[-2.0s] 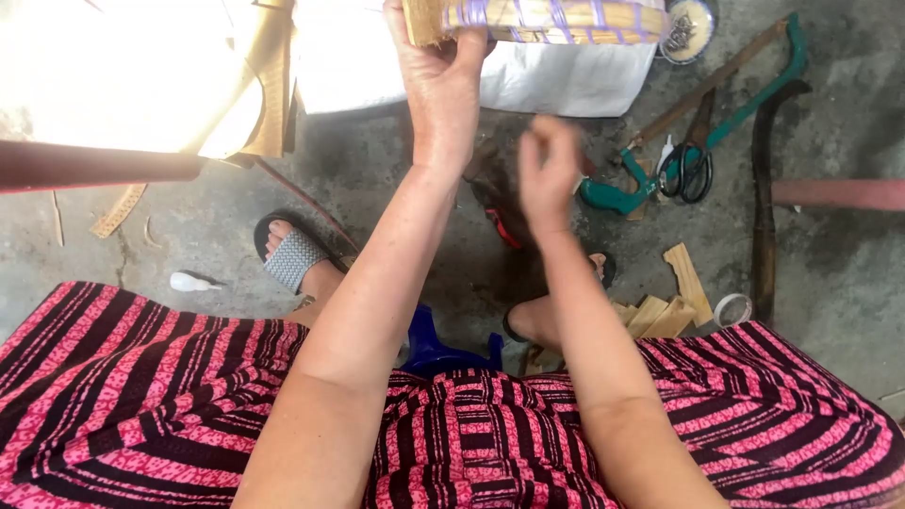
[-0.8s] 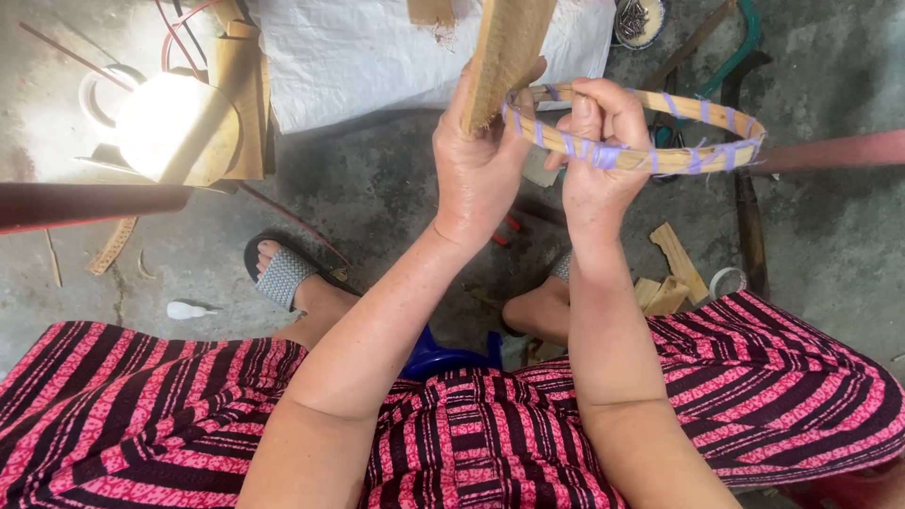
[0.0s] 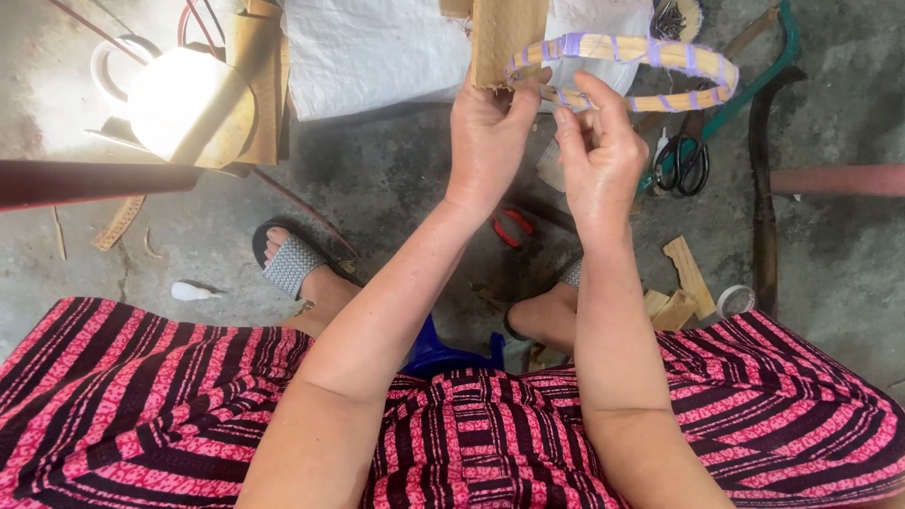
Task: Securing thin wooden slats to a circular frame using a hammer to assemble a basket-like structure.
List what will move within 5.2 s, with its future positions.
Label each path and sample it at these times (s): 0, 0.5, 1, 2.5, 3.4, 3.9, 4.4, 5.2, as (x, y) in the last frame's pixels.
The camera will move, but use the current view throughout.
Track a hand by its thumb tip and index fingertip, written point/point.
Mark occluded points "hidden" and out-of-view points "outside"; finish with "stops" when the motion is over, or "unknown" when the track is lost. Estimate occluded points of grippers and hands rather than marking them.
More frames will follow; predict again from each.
bamboo hoop with purple ties: (622, 72) (618, 44) (395, 6) (474, 53) (473, 61) (468, 60) (463, 61) (474, 62)
wide brown wooden slat: (506, 35) (511, 26) (340, 21) (401, 56) (405, 57) (402, 60) (397, 64) (405, 64)
left hand: (532, 81)/(537, 72) (534, 75)/(547, 71) (373, 32)/(361, 18) (433, 78)/(425, 69) (432, 79)/(427, 84) (429, 74)/(416, 74) (426, 76)/(411, 75) (434, 80)/(427, 85)
right hand: (563, 111)/(576, 80) (590, 92)/(602, 62) outside/(509, 7) (482, 77)/(486, 41) (517, 79)/(514, 79) (495, 75)/(494, 76) (489, 74)/(485, 74) (469, 78)/(470, 82)

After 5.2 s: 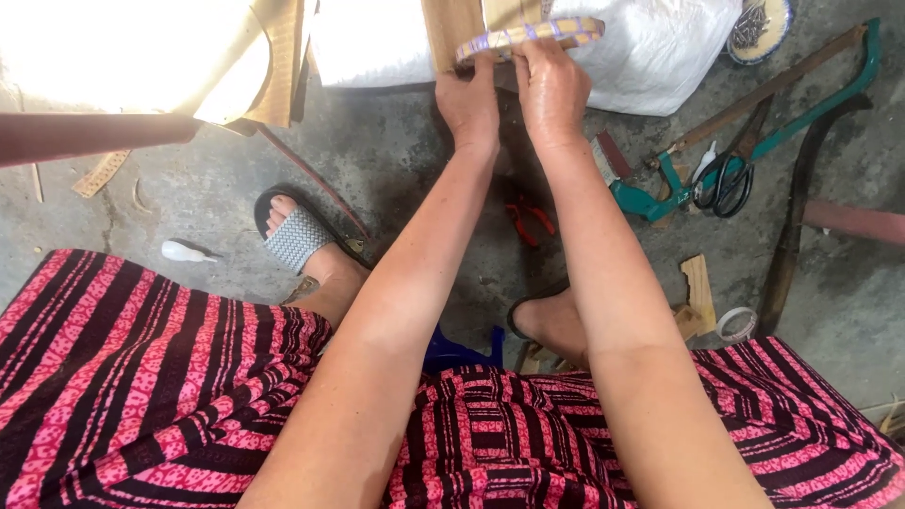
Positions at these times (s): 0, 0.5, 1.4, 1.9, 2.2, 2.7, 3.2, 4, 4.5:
bamboo hoop with purple ties: (529, 37) (521, 26) (508, 7) outside (508, 2) (511, 3) (518, 5) outside outside
wide brown wooden slat: (452, 28) (442, 26) (449, 7) (437, 5) (440, 7) (442, 7) (444, 7) outside outside
narrow pale wooden slat: (512, 13) (512, 13) (512, 13) outside (509, 2) (513, 5) (517, 6) outside outside
claw hammer: (559, 207) (559, 207) (559, 207) (559, 207) hidden hidden hidden (534, 207) (547, 160)
left hand: (483, 51)/(472, 55) (499, 61)/(481, 68) (492, 35)/(474, 66) (503, 29)/(497, 27) (506, 32)/(501, 33) (506, 31)/(500, 38) (504, 37)/(499, 39) (499, 51)/(507, 30) (491, 58)/(511, 22)
right hand: (518, 54)/(519, 59) (518, 51)/(521, 57) (537, 36)/(541, 35) (521, 28)/(513, 7) (554, 24)/(546, 20) (536, 26)/(540, 36) (552, 77)/(557, 88) (520, 211)/(535, 188) (548, 173)/(569, 140)

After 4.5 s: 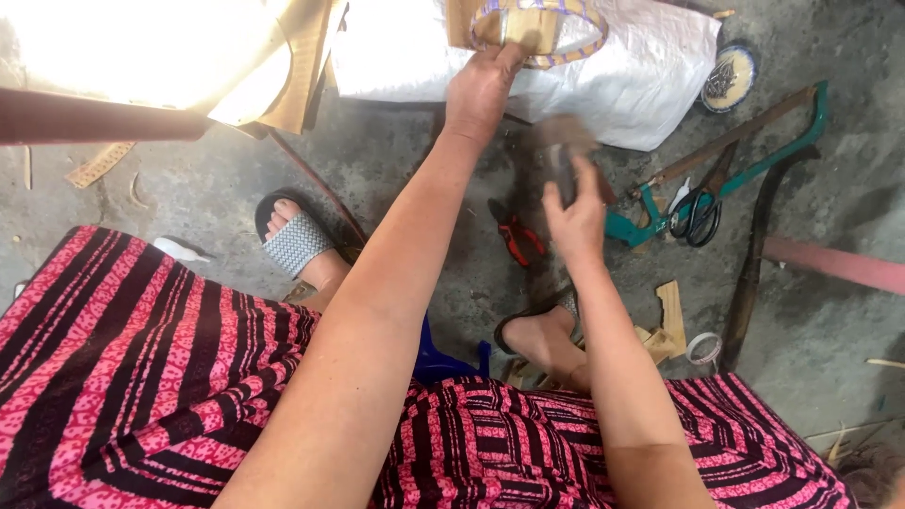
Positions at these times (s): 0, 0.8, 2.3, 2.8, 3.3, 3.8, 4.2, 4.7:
bamboo hoop with purple ties: (539, 30) (546, 23) (538, 6) outside outside outside (679, 29) (798, 267)
wide brown wooden slat: (470, 21) (474, 19) (475, 2) outside outside outside outside (870, 78)
narrow pale wooden slat: (532, 25) (533, 16) (532, 10) outside outside outside outside outside
claw hammer: (563, 167) (556, 84) (585, 144) (571, 182) (537, 188) (539, 193) (548, 218) (548, 218)
left hand: (502, 80)/(524, 48) (507, 75)/(514, 63) (506, 74)/(517, 44) (494, 15)/(495, 36) outside/(510, 1) outside/(519, 3) (634, 29)/(626, 16) (809, 230)/(787, 230)
right hand: (553, 186)/(572, 157) (545, 110)/(579, 71) (565, 159)/(597, 135) (556, 191)/(584, 172) (528, 198)/(546, 175) (534, 200)/(551, 169) (684, 146)/(729, 89) (874, 221)/outside

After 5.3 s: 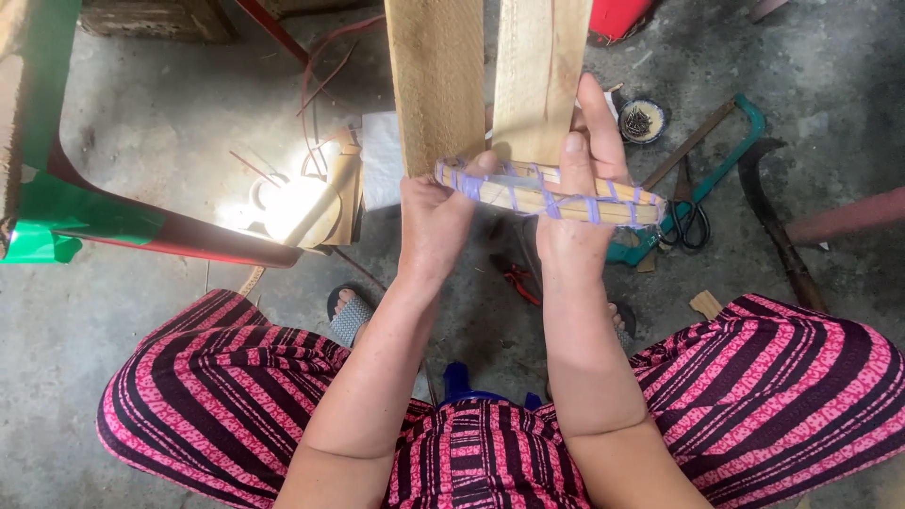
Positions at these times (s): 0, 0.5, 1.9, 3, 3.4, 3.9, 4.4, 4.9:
bamboo hoop with purple ties: (549, 194) (552, 219) (572, 218) (505, 149) (508, 151) (515, 161) (532, 154) (510, 164)
wide brown wooden slat: (437, 79) (465, 86) (483, 102) (423, 107) (420, 111) (427, 118) stops
narrow pale wooden slat: (540, 76) (560, 82) (566, 96) (479, 99) (483, 102) (485, 107) stops
left hand: (492, 154)/(497, 151) (500, 168)/(498, 164) (512, 176)/(518, 169) (459, 155)/(467, 151) (466, 156)/(465, 148) (470, 155)/(478, 155) (474, 158)/(463, 145) (479, 165)/(477, 152)
right hand: (574, 142)/(589, 85) (577, 148)/(608, 97) (589, 149)/(614, 102) (523, 137)/(513, 117) (523, 136)/(514, 115) (525, 140)/(522, 119) (518, 144)/(523, 119) (527, 137)/(520, 118)

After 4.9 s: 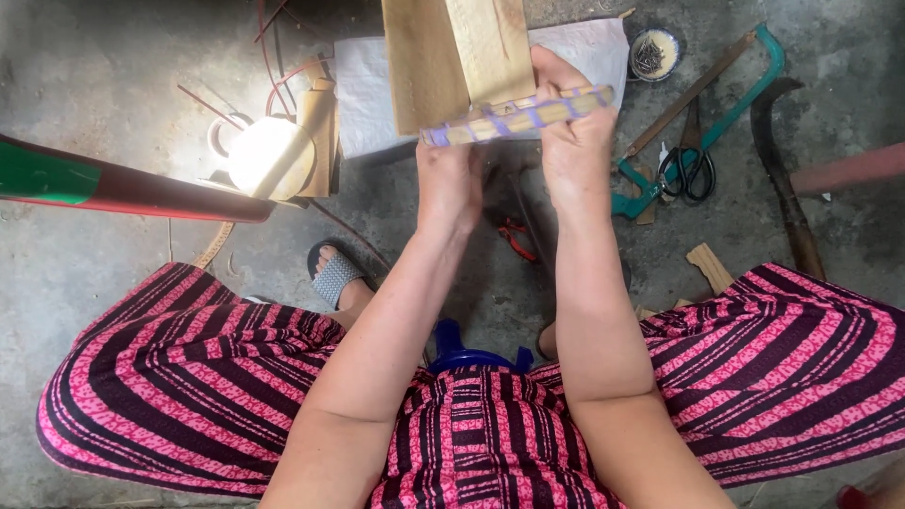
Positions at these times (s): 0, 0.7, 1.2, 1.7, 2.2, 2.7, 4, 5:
bamboo hoop with purple ties: (518, 116) (478, 145) (498, 152) (484, 146) (476, 139) (468, 138) (468, 142) (442, 107)
wide brown wooden slat: (423, 59) (428, 110) (443, 109) (425, 101) (418, 100) (418, 106) (419, 114) (382, 107)
narrow pale wooden slat: (491, 49) (464, 97) (477, 103) (468, 106) (467, 103) (462, 104) (455, 108) (408, 103)
left hand: (480, 118)/(477, 99) (461, 150)/(446, 150) (403, 133)/(438, 136) (429, 130)/(429, 126) (408, 125)/(434, 123) (390, 133)/(429, 124) (456, 147)/(458, 144) (436, 129)/(415, 117)
right hand: (540, 82)/(533, 56) (500, 144)/(492, 136) (512, 149)/(507, 143) (498, 152)/(493, 144) (494, 145)/(493, 129) (487, 143)/(481, 129) (487, 137)/(481, 142) (494, 137)/(491, 129)

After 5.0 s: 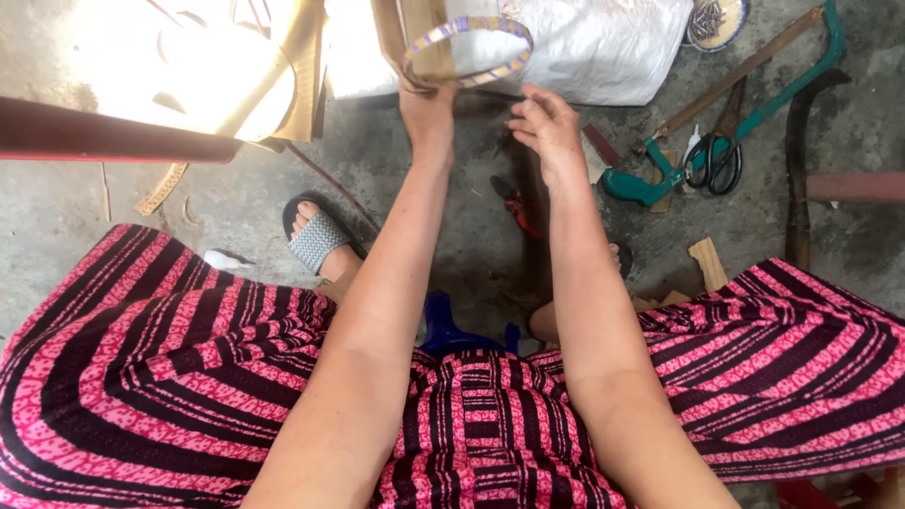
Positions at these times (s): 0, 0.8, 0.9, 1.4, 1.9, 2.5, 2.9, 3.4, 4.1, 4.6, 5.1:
bamboo hoop with purple ties: (468, 51) (495, 21) (494, 29) (488, 28) (471, 25) (449, 17) outside (476, 33) (528, 21) (542, 30) (537, 26)
wide brown wooden slat: (393, 38) (434, 26) (433, 31) (434, 22) outside outside outside (434, 17) outside outside outside
narrow pale wooden slat: (427, 38) (453, 25) (452, 30) (453, 25) (444, 2) outside outside outside outside outside outside
claw hammer: (529, 181) (529, 181) (529, 181) (537, 159) (539, 155) (552, 138) (552, 165) stops
long tan wooden slat: (303, 73) (303, 73) (303, 73) (303, 73) (303, 73) (303, 73) (303, 73) (303, 73) (303, 73) (303, 73) (343, 137)
left hand: (457, 78)/(433, 57) (460, 40)/(446, 19) (460, 44)/(442, 21) (463, 40)/(439, 20) (459, 46)/(431, 23) (449, 37)/(413, 16) (441, 22)/(410, 4) (451, 45)/(432, 24) (486, 41)/(466, 13) (495, 49)/(477, 20) (487, 50)/(474, 19)
right hand: (526, 99)/(521, 87) (532, 113)/(528, 99) (547, 119)/(544, 101) (525, 179)/(543, 173) (528, 175)/(539, 169) (543, 163)/(552, 146) (624, 180)/(622, 157) (551, 178)/(549, 170) (344, 146)/(353, 140) (344, 131)/(355, 130) (417, 173)/(418, 173)

